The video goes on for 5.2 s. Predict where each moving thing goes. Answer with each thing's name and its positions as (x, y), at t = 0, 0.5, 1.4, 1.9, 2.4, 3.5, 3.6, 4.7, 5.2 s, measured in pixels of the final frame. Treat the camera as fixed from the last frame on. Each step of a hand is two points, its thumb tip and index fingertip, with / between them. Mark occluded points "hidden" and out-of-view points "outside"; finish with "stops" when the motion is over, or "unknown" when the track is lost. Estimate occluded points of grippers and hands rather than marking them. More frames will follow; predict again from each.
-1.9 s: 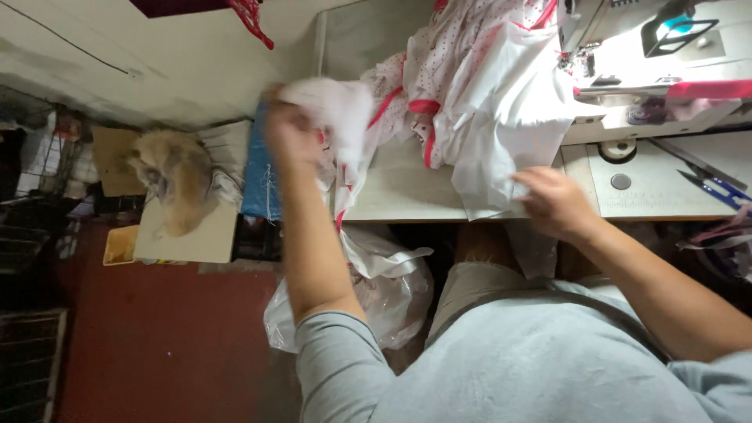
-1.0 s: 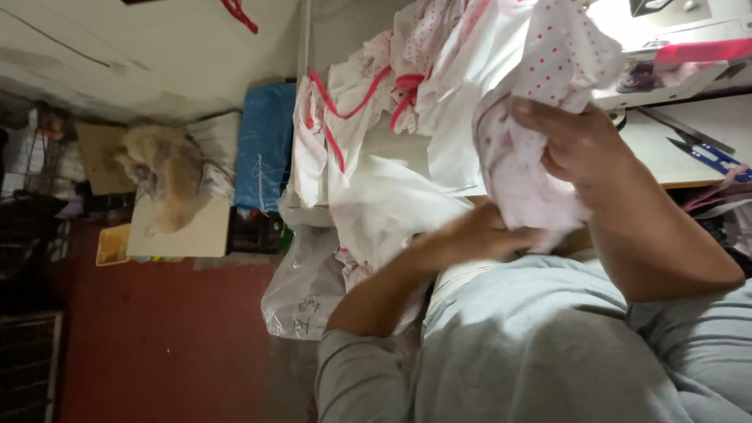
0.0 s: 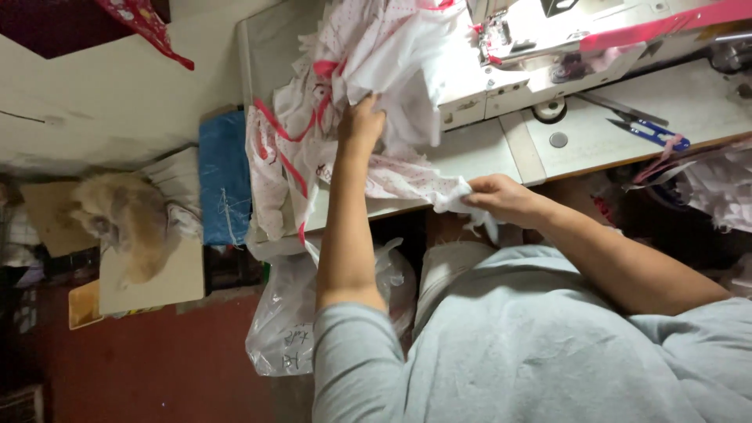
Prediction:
white dotted garment with red cartoon print: (429, 188) (469, 166) (404, 162) (372, 214) (439, 163) (472, 164) (476, 160) (469, 95) (473, 89)
white garment with pink trim: (397, 65) (403, 88) (403, 88) (403, 88) hidden hidden hidden hidden hidden
left hand: (379, 111)/(380, 96) (417, 211)/(419, 196) (268, 153)/(271, 152) (364, 193)/(360, 170) (435, 85)/(432, 77) (482, 101)/(478, 76) (483, 95)/(480, 68) (423, 54)/(403, 23) (456, 116)/(454, 76)
right hand: (464, 202)/(454, 198) (519, 135)/(517, 87) (482, 171)/(469, 147) (442, 244)/(435, 222) (477, 173)/(468, 158) (532, 161)/(527, 166) (532, 159)/(525, 164) (499, 128)/(498, 133) (497, 196)/(491, 177)

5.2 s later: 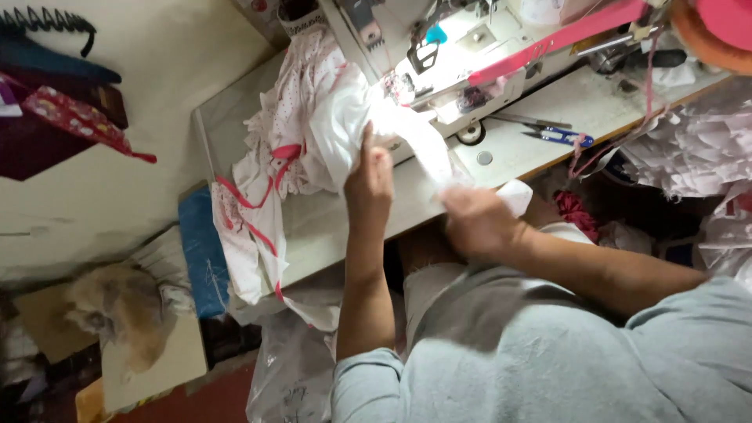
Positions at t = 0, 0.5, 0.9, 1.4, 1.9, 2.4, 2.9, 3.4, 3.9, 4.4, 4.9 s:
white dotted garment with red cartoon print: (394, 132) (397, 146) (425, 161) (409, 166) (396, 165) (385, 127) (367, 113) (362, 99) (375, 146) (379, 190) (352, 188)
left hand: (385, 157)/(372, 125) (420, 211)/(427, 212) (428, 210)/(436, 192) (402, 213)/(413, 196) (364, 148)/(365, 140) (378, 115)/(375, 110) (377, 115)/(376, 92) (349, 89)/(350, 74) (406, 187)/(404, 162) (428, 274)/(419, 281) (360, 215)/(356, 211)
right hand: (443, 218)/(433, 202) (429, 175)/(427, 167) (492, 100)/(490, 100) (445, 165)/(444, 171) (442, 156)/(441, 163) (426, 149)/(420, 143) (419, 137)/(411, 128) (419, 137)/(410, 127) (427, 191)/(413, 189) (428, 196)/(421, 187) (392, 233)/(390, 208)

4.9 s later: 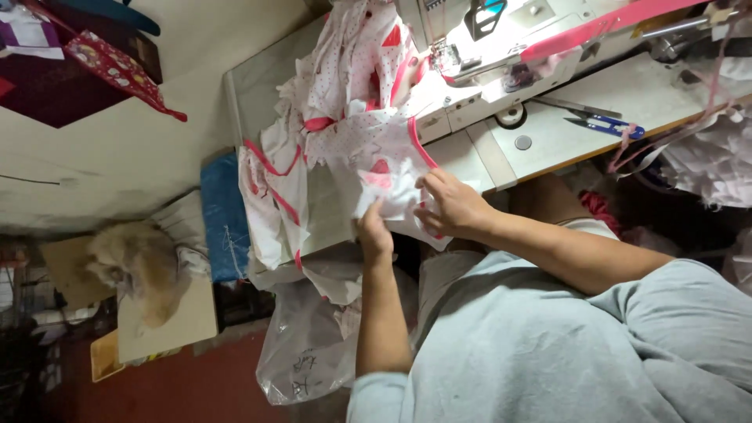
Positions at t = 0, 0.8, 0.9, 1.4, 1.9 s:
white dotted garment with red cartoon print: (382, 165) (432, 169) (446, 174) (458, 160) (431, 152)
left hand: (386, 193)/(382, 189) (443, 123)/(434, 99) (447, 121)/(437, 98) (447, 123)/(439, 113) (406, 88)/(410, 61)
right hand: (419, 212)/(419, 188) (468, 156)/(465, 141) (483, 161)/(481, 162) (498, 146)/(497, 150) (475, 165)/(488, 177)

